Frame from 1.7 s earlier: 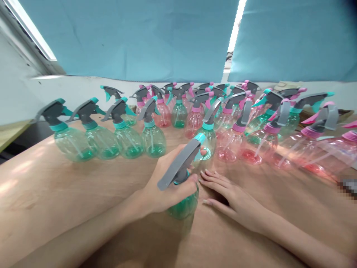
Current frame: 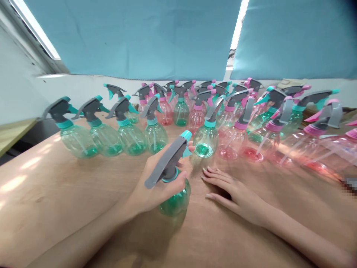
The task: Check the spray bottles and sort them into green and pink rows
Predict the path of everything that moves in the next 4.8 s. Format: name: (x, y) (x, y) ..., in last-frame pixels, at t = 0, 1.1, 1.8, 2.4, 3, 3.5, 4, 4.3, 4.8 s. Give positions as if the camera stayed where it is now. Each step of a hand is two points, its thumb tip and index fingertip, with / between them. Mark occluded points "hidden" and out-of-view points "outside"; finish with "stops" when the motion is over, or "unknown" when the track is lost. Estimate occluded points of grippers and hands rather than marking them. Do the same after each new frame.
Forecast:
left hand: (186, 174)/(192, 147) (186, 179)/(195, 155) unknown
right hand: (209, 197)/(202, 180) (213, 190)/(205, 174) stops

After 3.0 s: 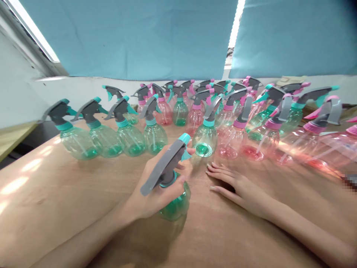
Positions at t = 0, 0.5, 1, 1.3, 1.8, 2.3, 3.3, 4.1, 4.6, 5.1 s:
green spray bottle: (172, 187) (172, 187) (172, 187) (172, 186) (172, 187) (173, 188) hidden (170, 192) (173, 193) (175, 194)
left hand: (184, 179)/(194, 151) (182, 180)/(189, 158) (184, 178)/(187, 144) (185, 179)/(193, 151) (186, 181)/(191, 151) (183, 183)/(191, 156) unknown

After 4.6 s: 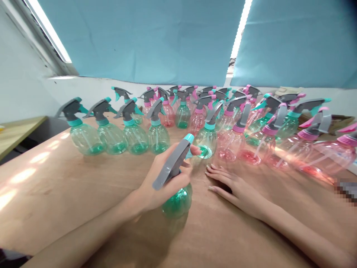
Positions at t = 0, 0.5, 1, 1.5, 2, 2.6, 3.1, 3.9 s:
green spray bottle: (176, 185) (177, 186) (176, 186) (175, 185) (177, 157) (181, 139) (181, 134) (181, 134)
left hand: (192, 175)/(197, 156) (188, 175)/(193, 167) (193, 173)/(201, 152) (195, 172)/(196, 150) (162, 172)/(158, 146) (155, 175)/(157, 157) (166, 172)/(169, 157) (198, 156)/(198, 154)
right hand: (211, 189)/(205, 175) (211, 189)/(205, 175) (206, 202)/(199, 177) (164, 222)/(172, 171) (169, 169)/(178, 147) (175, 146)/(184, 132) (180, 148)/(187, 129) (202, 139)/(211, 125)

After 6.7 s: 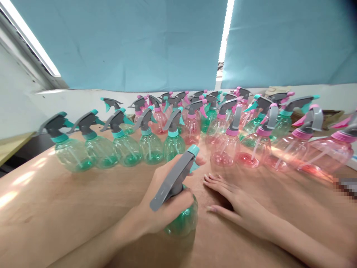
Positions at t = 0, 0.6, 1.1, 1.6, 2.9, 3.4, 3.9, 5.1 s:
green spray bottle: (179, 203) (179, 202) (180, 201) hidden (175, 197) stops

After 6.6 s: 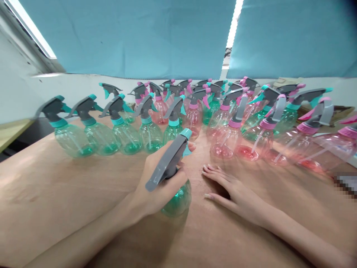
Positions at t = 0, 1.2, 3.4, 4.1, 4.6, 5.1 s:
green spray bottle: (175, 182) (176, 180) (178, 179) (204, 156) (202, 137) (200, 134)
left hand: (183, 172)/(195, 149) (186, 169)/(195, 153) (190, 163)/(194, 150) (223, 144)/(212, 123) (190, 154)/(189, 147) (187, 164)/(189, 163)

